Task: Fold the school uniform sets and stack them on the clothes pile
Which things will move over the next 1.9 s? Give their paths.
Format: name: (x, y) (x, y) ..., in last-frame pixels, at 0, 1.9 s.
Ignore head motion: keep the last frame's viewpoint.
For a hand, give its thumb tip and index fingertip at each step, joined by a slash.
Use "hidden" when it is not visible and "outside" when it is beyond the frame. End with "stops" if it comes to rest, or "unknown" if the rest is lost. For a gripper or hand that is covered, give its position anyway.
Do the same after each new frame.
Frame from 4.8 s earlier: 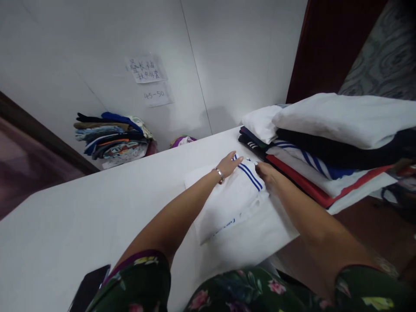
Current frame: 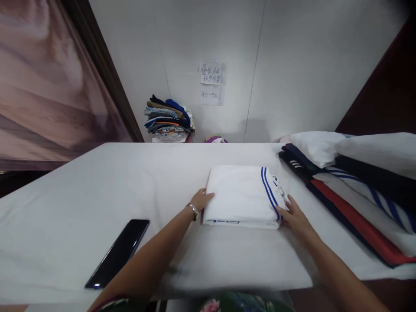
white school uniform top with blue stripes: (244, 195) (260, 200)
left hand: (213, 194)/(207, 189) (218, 202)/(218, 200)
right hand: (276, 205)/(288, 195) (293, 245)/(297, 225)

